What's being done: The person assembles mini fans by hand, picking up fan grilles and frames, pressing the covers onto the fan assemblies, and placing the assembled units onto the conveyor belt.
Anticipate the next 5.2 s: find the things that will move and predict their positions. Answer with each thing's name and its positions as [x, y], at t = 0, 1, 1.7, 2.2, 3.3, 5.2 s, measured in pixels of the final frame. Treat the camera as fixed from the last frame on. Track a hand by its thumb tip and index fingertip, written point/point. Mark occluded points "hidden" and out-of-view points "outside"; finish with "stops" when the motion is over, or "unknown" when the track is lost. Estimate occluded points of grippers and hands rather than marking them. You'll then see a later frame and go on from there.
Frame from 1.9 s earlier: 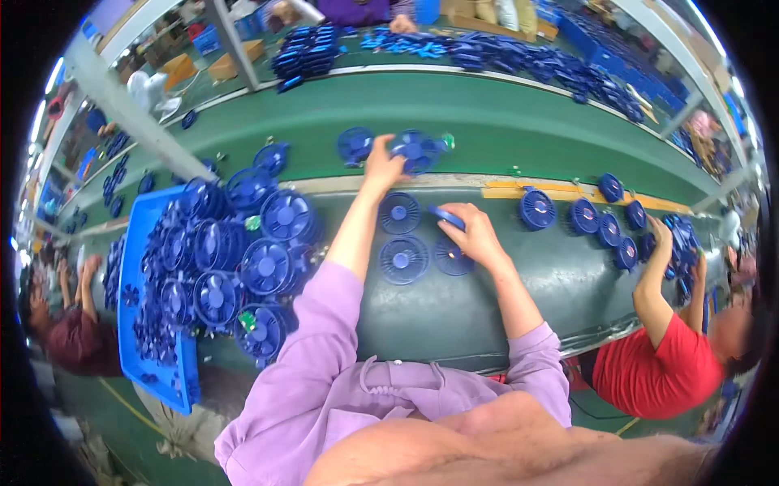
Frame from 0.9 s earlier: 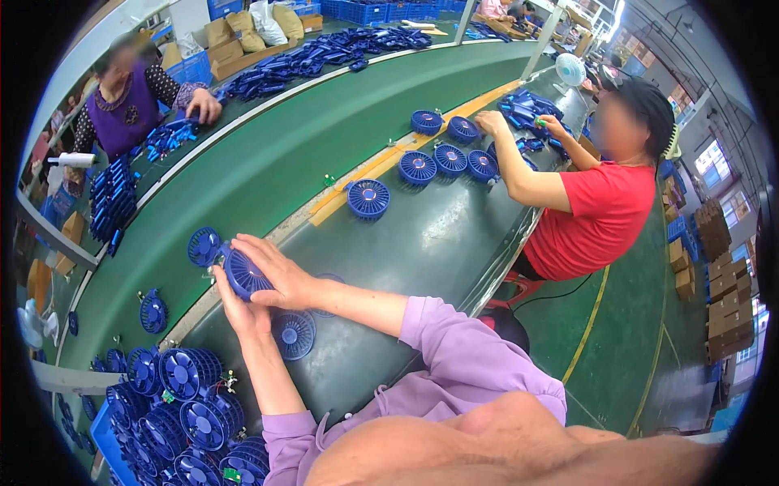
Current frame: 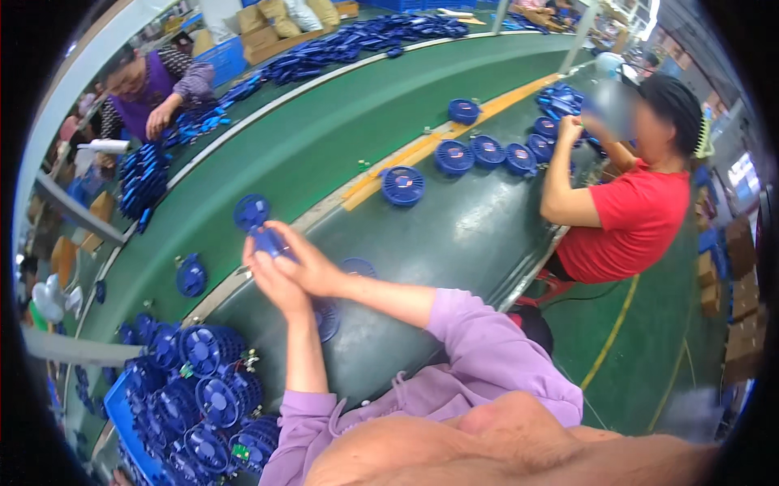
blue fan body with blades: [252, 213] [277, 194] [270, 200] [266, 245] [258, 250] [349, 146]
blue fan body with blades: [191, 277] [191, 277] [191, 277] [191, 277] [191, 277] [274, 230]
round blue fan grille: [324, 320] [324, 320] [313, 321] [296, 236] [255, 250] [349, 144]
round blue fan grille: [357, 270] [357, 270] [357, 270] [357, 270] [357, 270] [328, 230]
left hand: [255, 252]/[255, 234] [264, 207]/[256, 204] [254, 215]/[250, 210] [242, 245]/[261, 223] [255, 247]/[251, 231] [245, 231]/[257, 219]
right hand: [274, 261]/[271, 221] [354, 263]/[332, 234] [338, 327]/[305, 310] [303, 238]/[297, 224] [271, 254]/[265, 215] [325, 270]/[307, 222]

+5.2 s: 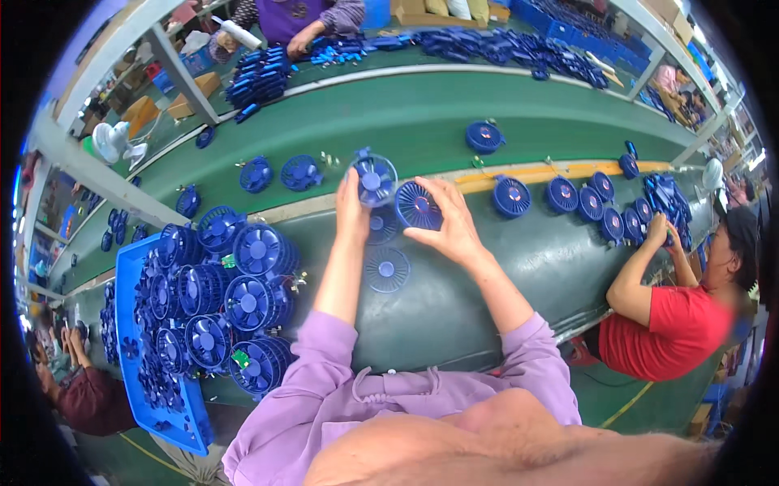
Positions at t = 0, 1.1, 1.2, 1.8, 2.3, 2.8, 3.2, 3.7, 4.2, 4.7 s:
blue fan body with blades: [372, 180] [377, 175] [375, 175] [391, 179] [485, 140] stops
blue fan body with blades: [299, 173] [299, 173] [299, 173] [299, 173] [338, 168] [368, 165] [362, 195] [347, 188] [368, 166] [494, 138]
blue fan body with blades: [256, 175] [256, 175] [256, 175] [256, 175] [256, 175] [256, 175] [256, 175] [256, 175] [256, 175] [357, 145]
round blue fan grille: [420, 204] [388, 167] [385, 168] [397, 175] [485, 138] stops
round blue fan grille: [379, 224] [379, 224] [379, 224] [379, 224] [379, 224] [389, 186] [373, 182] [353, 186] [374, 167] [496, 137]
left hand: [347, 167]/[362, 163] [348, 192]/[335, 179] [344, 194]/[335, 181] [364, 189]/[349, 176] [361, 146]/[361, 129] [348, 155]/[343, 156] [333, 176]/[357, 168] [318, 184]/[334, 176] [356, 170]/[350, 158] [369, 157]/[363, 141]
right hand: [409, 237]/[416, 187] [358, 201]/[353, 169] [352, 205]/[350, 171] [373, 177]/[369, 163] [386, 243]/[374, 203] [385, 191]/[383, 184] [371, 178]/[378, 157] [344, 209]/[351, 167] [369, 171]/[374, 149] [376, 285]/[363, 250]

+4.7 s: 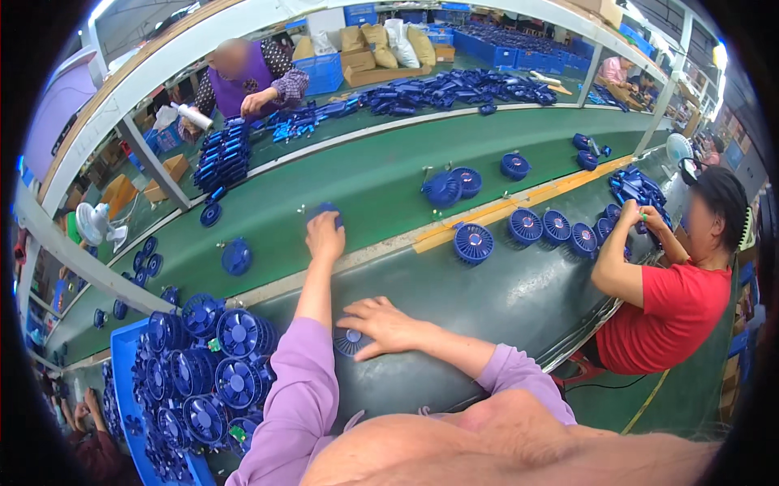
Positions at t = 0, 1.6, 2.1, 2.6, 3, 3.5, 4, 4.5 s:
blue fan body with blades: [324, 216] [345, 266] [322, 266] [370, 215] [407, 203] stops
blue fan body with blades: [236, 256] [236, 256] [236, 256] [236, 256] [294, 230] [311, 245] [320, 271] [311, 262]
round blue fan grille: [353, 337] [319, 281] [297, 274] [366, 216] [407, 202] stops
round blue fan grille: [211, 215] [211, 215] [211, 215] [211, 215] [211, 215] [211, 215] [211, 215] [293, 172]
left hand: [338, 226]/[331, 210] [319, 255]/[335, 243] [328, 265]/[315, 253] [334, 260]/[319, 249] [295, 231]/[268, 228] [294, 236]/[291, 237] [302, 270]/[311, 258] [294, 266]/[304, 246]
right hand: [360, 350]/[342, 318] [345, 273]/[334, 241] [341, 263]/[330, 244] [370, 224]/[387, 191] [363, 237]/[361, 230] [360, 236]/[358, 231] [371, 231]/[370, 227] [293, 194]/[285, 173]

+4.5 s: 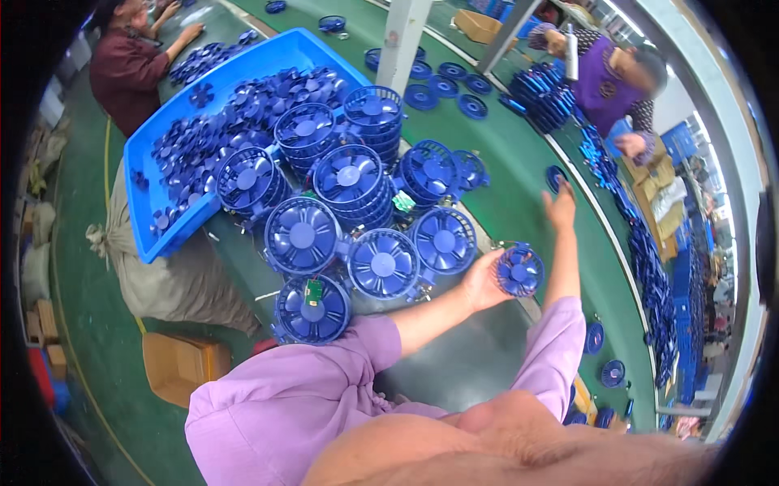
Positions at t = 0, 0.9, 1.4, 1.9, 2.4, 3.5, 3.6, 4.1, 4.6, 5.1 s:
blue fan body with blades: [519, 270] [510, 270] [512, 277] [526, 270] [548, 296] [605, 330] [606, 348] stops
blue fan body with blades: [469, 170] [469, 170] [469, 170] [469, 170] [469, 170] [469, 170] [469, 170] [548, 277] [528, 254] [522, 269]
round blue fan grille: [556, 179] [557, 271] [519, 282] [535, 273] [557, 302] [606, 330] [607, 348] stops
round blue fan grille: [472, 107] [472, 107] [472, 107] [472, 107] [472, 107] [472, 107] [472, 107] [472, 107] [472, 107] [544, 213]
left hand: [501, 246]/[524, 249] [500, 238]/[514, 242] [502, 234]/[520, 245] [518, 262]/[514, 240] [527, 283]/[528, 258] [508, 255]/[511, 228] [512, 246]/[513, 216] [514, 235]/[510, 225] [482, 214]/[508, 218] [513, 235]/[528, 226]
right hand: [541, 192]/[557, 175] [577, 273]/[564, 274] [518, 270]/[528, 251] [528, 265]/[519, 244] [538, 264]/[506, 247] [567, 293]/[587, 295] [555, 287]/[568, 284] [543, 278]/[547, 274] [519, 218]/[533, 200] [540, 213]/[547, 225]

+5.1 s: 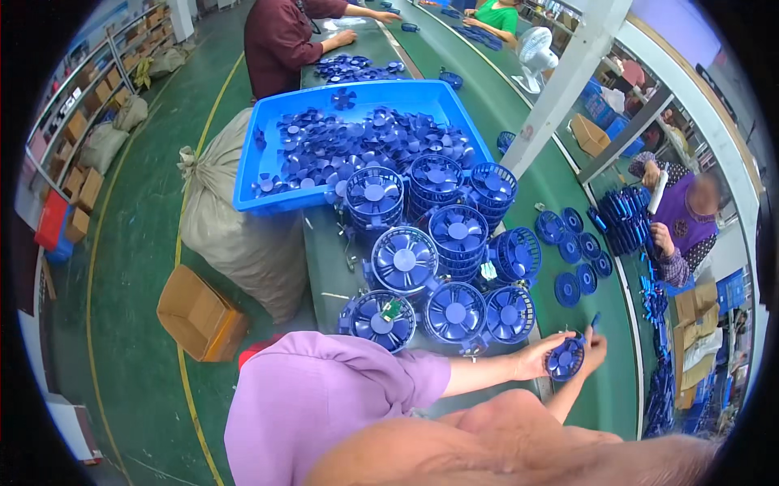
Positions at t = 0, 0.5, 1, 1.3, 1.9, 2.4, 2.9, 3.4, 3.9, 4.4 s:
blue fan body with blades: [564, 358] [560, 360] [558, 340] [553, 332] outside stops
blue fan body with blades: [549, 227] [549, 227] [549, 227] [549, 227] [549, 227] [549, 227] [549, 227] [549, 227] [549, 227] [592, 343]
round blue fan grille: [594, 322] [566, 362] [563, 343] [559, 335] outside stops
round blue fan grille: [572, 220] [572, 220] [572, 220] [572, 220] [572, 220] [572, 220] [572, 220] [595, 298] [574, 397] [554, 433]
round blue fan grille: [567, 289] [567, 289] [567, 289] [567, 289] [567, 289] [569, 356] [501, 451] stops
round blue fan grille: [585, 278] [585, 278] [585, 278] [585, 278] [597, 305] [543, 376] [472, 441] stops
round blue fan grille: [568, 247] [568, 247] [568, 247] [568, 247] [568, 247] [568, 247] [549, 365] [522, 391] stops
round blue fan grille: [589, 245] [589, 245] [589, 245] [589, 245] [589, 245] [589, 245] [559, 350] [498, 386] stops
round blue fan grille: [601, 264] [601, 264] [601, 264] [601, 264] [601, 264] [605, 311] [557, 383] [495, 456] stops
left hand: [559, 336]/[574, 334] [561, 337]/[567, 340] [557, 334]/[562, 328] [554, 336]/[557, 322] [557, 350]/[562, 341] [561, 345]/[565, 335] [555, 332]/[559, 322] [560, 338]/[563, 326] [557, 382]/[556, 385] [579, 332]/[569, 298]
right hand: [586, 327]/[588, 340] [574, 364]/[587, 355] [558, 355]/[570, 336] [557, 345]/[565, 332] [590, 321]/[611, 313] [582, 325]/[592, 316] [571, 360]/[564, 375] [587, 305]/[596, 301] [548, 410]/[554, 408] [534, 418]/[536, 414]

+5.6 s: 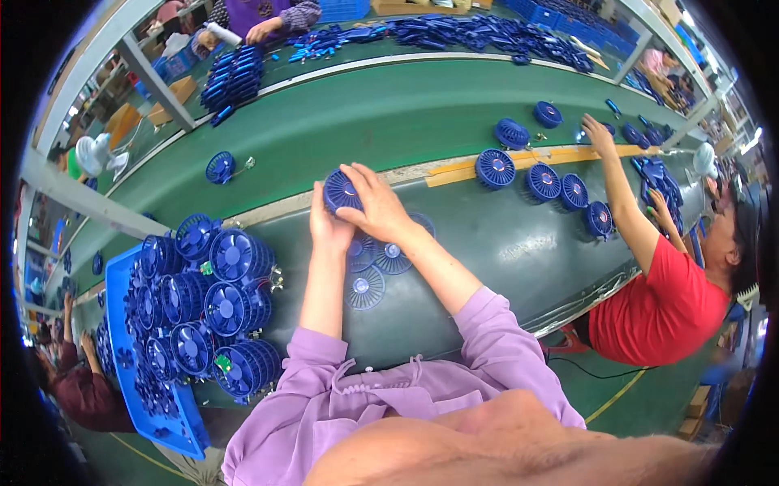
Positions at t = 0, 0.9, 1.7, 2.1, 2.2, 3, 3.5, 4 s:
blue fan body with blades: [341, 196] [409, 139] [471, 105] stops
blue fan body with blades: [220, 168] [220, 168] [275, 163] [309, 160] [323, 145] [331, 202] [337, 195] [374, 168]
round blue fan grille: [344, 192] [415, 137] [470, 104] stops
round blue fan grille: [357, 249] [357, 249] [357, 249] [366, 241] [365, 217] [339, 204] [330, 200] [321, 202]
left hand: [313, 183]/[336, 173] [375, 153]/[357, 134] [269, 149]/[271, 141] [296, 145]/[293, 142] [306, 139]/[301, 136] [307, 191]/[330, 177] [340, 202]/[318, 183] [354, 195]/[331, 177]
right hand: [338, 213]/[347, 165] [417, 137]/[430, 126] [361, 277]/[338, 241] [359, 254]/[352, 236] [356, 229]/[352, 215] [334, 222]/[334, 175] [348, 191]/[326, 191] [369, 172]/[345, 178]

